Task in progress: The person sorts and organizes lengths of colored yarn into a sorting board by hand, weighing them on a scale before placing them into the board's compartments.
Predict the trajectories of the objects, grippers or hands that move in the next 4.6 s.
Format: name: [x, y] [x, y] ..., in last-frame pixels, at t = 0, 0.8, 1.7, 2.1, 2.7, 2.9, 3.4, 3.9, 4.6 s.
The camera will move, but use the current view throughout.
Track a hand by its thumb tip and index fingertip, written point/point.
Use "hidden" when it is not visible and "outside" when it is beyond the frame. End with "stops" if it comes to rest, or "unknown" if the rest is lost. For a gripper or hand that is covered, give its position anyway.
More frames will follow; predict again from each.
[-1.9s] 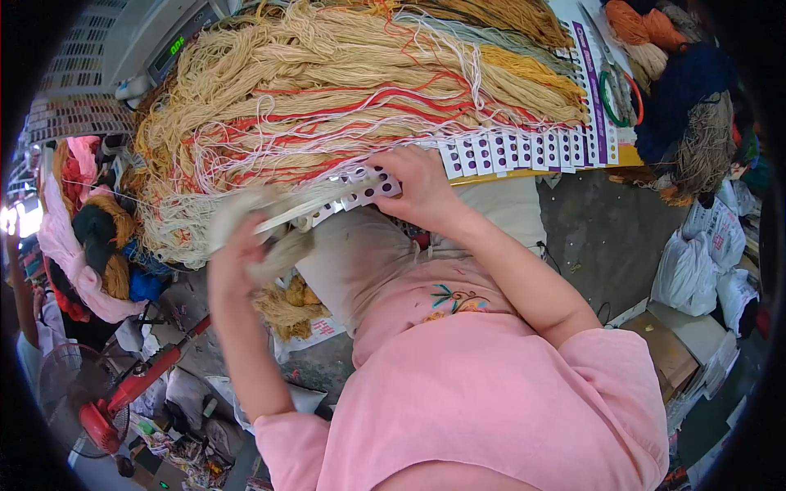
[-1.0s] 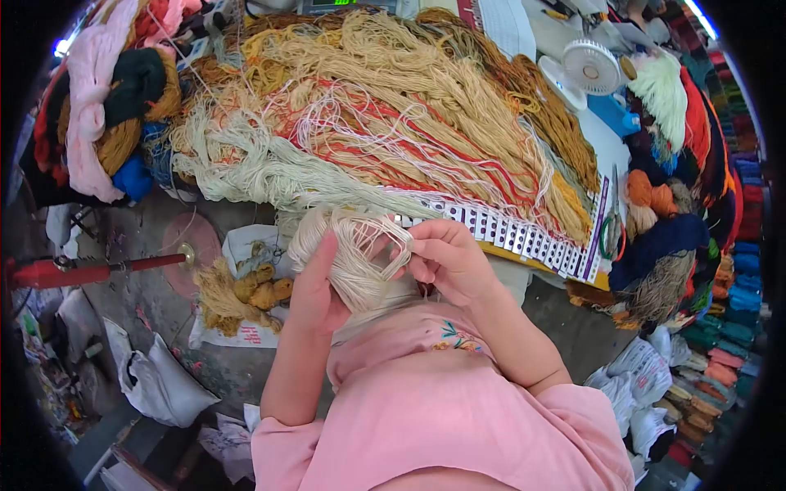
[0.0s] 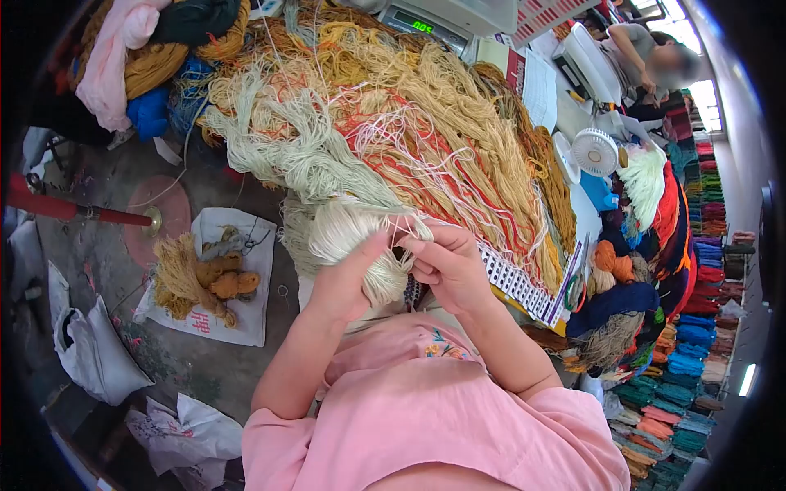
large cream yarn skein: [350, 239] [213, 301] [265, 284] [346, 191] [368, 200] [366, 198] [353, 187] [258, 243] [337, 247]
thin bunch of pale cream yarn: hidden [483, 133] outside outside outside outside outside outside [376, 79]
left hand: [381, 232]/[406, 221] [152, 359]/[156, 349] [229, 284]/[235, 284] [380, 195]/[400, 198] [409, 188]/[418, 177] [404, 186]/[424, 180] [376, 176]/[400, 173] [225, 270]/[239, 284] [356, 231]/[378, 242]
right hand: [415, 243]/[406, 240] [638, 32]/[635, 36] [480, 22]/[480, 18] [448, 154]/[446, 144] [430, 203]/[420, 204] [433, 203]/[426, 204] [436, 186]/[428, 193] [446, 45]/[443, 44] [440, 203]/[422, 163]

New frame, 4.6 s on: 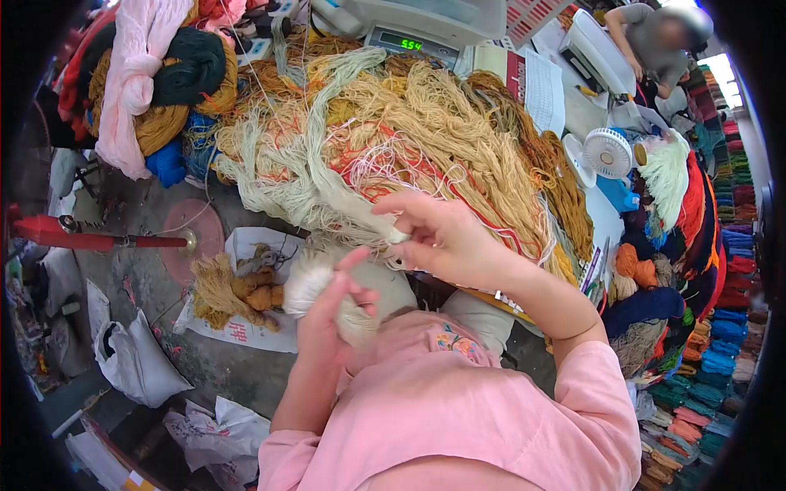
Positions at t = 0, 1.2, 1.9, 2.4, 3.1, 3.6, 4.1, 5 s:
large cream yarn skein: [317, 292] [366, 277] [352, 280] [340, 269] [229, 331] [242, 328] [279, 276] [336, 230]
thin bunch of pale cream yarn: [322, 153] [357, 156] [348, 168] [341, 163] [418, 111] outside [431, 1] [431, 1]
left hand: [332, 278]/[352, 286] [384, 265]/[420, 238] [381, 268]/[408, 248] [338, 250]/[349, 257] [178, 388]/[182, 379] [214, 333]/[217, 333] [268, 303]/[287, 281] [370, 215]/[386, 207]
right hand: [403, 250]/[382, 216] [429, 269]/[422, 272] [438, 263]/[430, 260] [440, 248]/[433, 257] outside unknown

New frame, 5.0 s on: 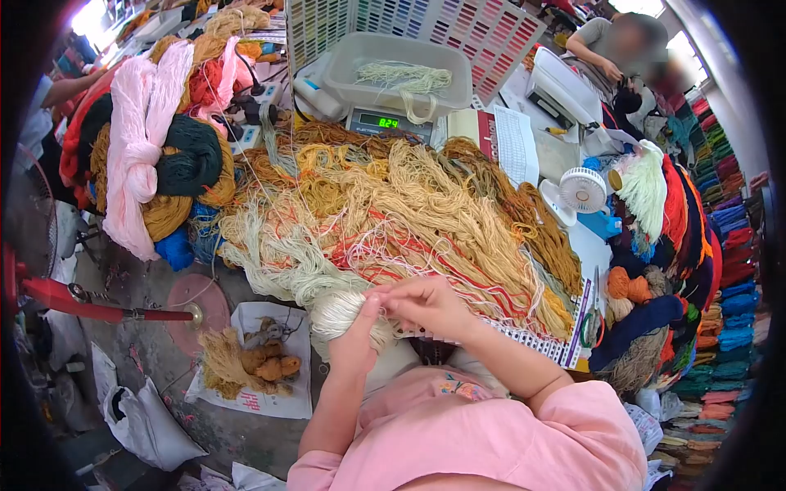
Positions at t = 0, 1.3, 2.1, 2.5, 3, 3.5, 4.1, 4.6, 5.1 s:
large cream yarn skein: [341, 315] [346, 324] [349, 326] [347, 328] [388, 358] [397, 358] [404, 347] [382, 347] [372, 340]
thin bunch of pale cream yarn: [404, 80] [384, 206] [388, 212] [390, 217] [393, 196] [390, 222] [391, 212] stops
left hand: [369, 300]/[382, 291] [383, 306]/[390, 296] [385, 308]/[392, 301] [360, 308]/[370, 305] [352, 328]/[366, 353] [371, 322]/[385, 342] [371, 339]/[435, 300] [402, 335]/[421, 311] [394, 327]/[409, 317]
right hand: [394, 299]/[386, 300] [406, 307]/[393, 305] [407, 314]/[398, 312] [424, 319]/[415, 319] [440, 289]/[439, 287] [451, 334]/[442, 316] [431, 340]/[423, 340] [432, 332]/[423, 332] [440, 322]/[432, 325]

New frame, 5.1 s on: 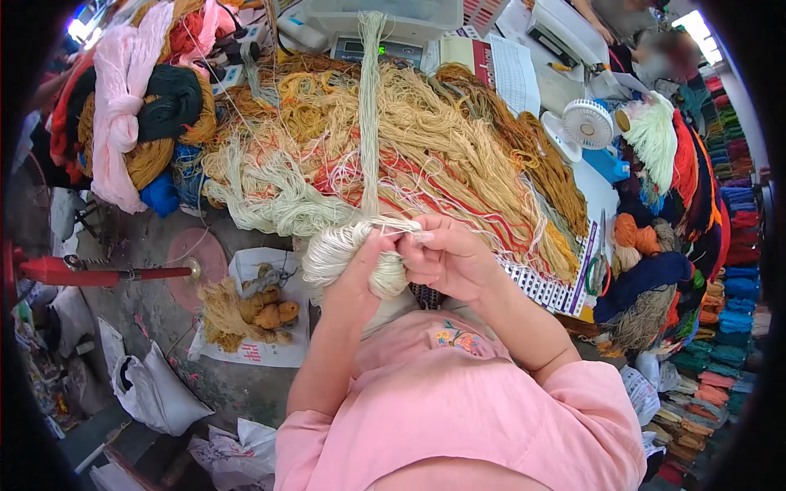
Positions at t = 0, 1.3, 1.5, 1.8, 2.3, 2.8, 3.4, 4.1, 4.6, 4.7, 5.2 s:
large cream yarn skein: [344, 257] [257, 372] [277, 341] [277, 299] [304, 277] [290, 288] [303, 222] [300, 220] [295, 216] [289, 219] [258, 289]
thin bunch of pale cream yarn: [370, 129] outside outside [380, 1] [392, 8] stops
left hand: [370, 242]/[388, 232] [231, 373]/[235, 371] [247, 345]/[254, 348] [264, 330]/[277, 327] [332, 297]/[342, 306] [296, 302]/[305, 317] [326, 203]/[345, 182] [323, 199]/[349, 188] [318, 195]/[343, 187] [308, 198]/[331, 200] [213, 313]/[217, 315]

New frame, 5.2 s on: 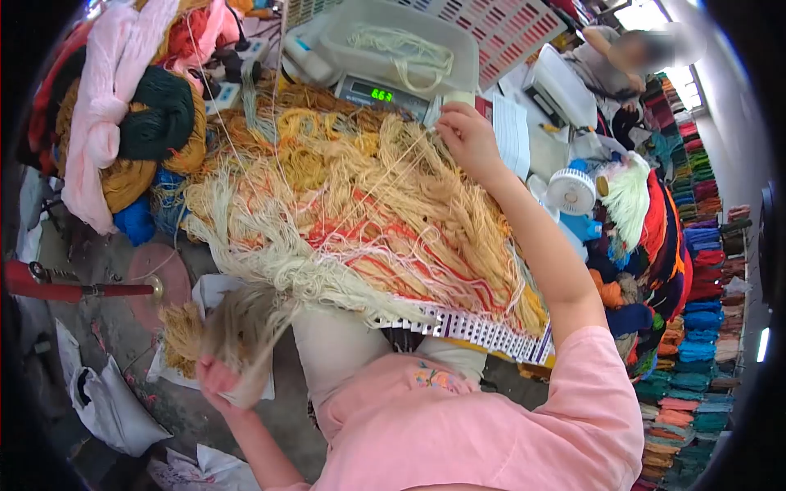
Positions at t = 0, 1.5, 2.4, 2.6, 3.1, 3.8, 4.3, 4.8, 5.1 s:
large cream yarn skein: [243, 341] [399, 370] [388, 363] [374, 360] [252, 333] [212, 420] [267, 354] [294, 347] [294, 352]
thin bunch of pale cream yarn: [405, 50] [311, 220] [321, 239] [316, 246] [384, 251] [398, 65] [403, 42] stops
left hand: [194, 363]/[201, 367] [368, 358]/[418, 318] [416, 358]/[415, 319] [401, 345]/[405, 318] [174, 357]/[177, 366] [198, 416]/[201, 412] [246, 373]/[253, 374] [314, 370]/[325, 372] [322, 371]/[331, 373]
right hand: [441, 130]/[442, 127] [436, 341]/[431, 310] [430, 362]/[420, 361] [428, 352]/[419, 351] [510, 201]/[503, 206] outside [449, 8]/[446, 10] [473, 16]/[471, 16] [428, 114]/[423, 98]

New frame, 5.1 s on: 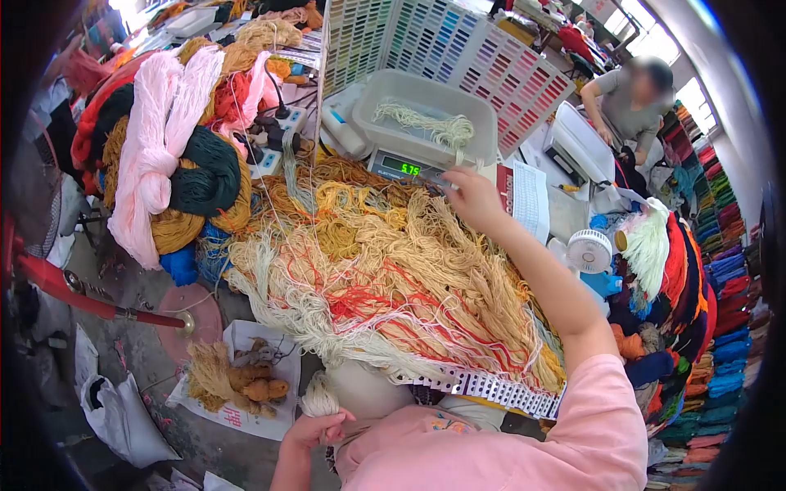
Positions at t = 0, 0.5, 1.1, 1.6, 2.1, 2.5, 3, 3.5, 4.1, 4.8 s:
large cream yarn skein: [319, 399] [321, 400] [332, 401] [310, 395] [378, 414] [399, 427] [326, 408] [329, 426] [434, 374] [440, 370]
thin bunch of pale cream yarn: [430, 125] [421, 121] [435, 128] [376, 231] [378, 333] [400, 345] [511, 319] [601, 375] [565, 371] [560, 374]
white and purple punched sorting card: hidden hidden hidden hidden hidden hidden hidden [501, 397] [473, 384] [469, 384]
left hand: [343, 417]/[352, 420] [344, 424]/[350, 430] [359, 422]/[368, 423] [325, 397]/[338, 399] [409, 409]/[415, 401] [419, 417]/[429, 415] [244, 400]/[243, 408] [343, 387]/[345, 393] [467, 387]/[461, 391] [462, 374]/[459, 374]
right hand: [449, 191]/[445, 176] [447, 136]/[456, 115] [468, 189]/[468, 178] [359, 355]/[356, 347] [437, 419]/[428, 423] [453, 433]/[446, 435] [629, 350]/[628, 339] [583, 360]/[580, 354] [481, 394]/[487, 388] [485, 390]/[488, 384]

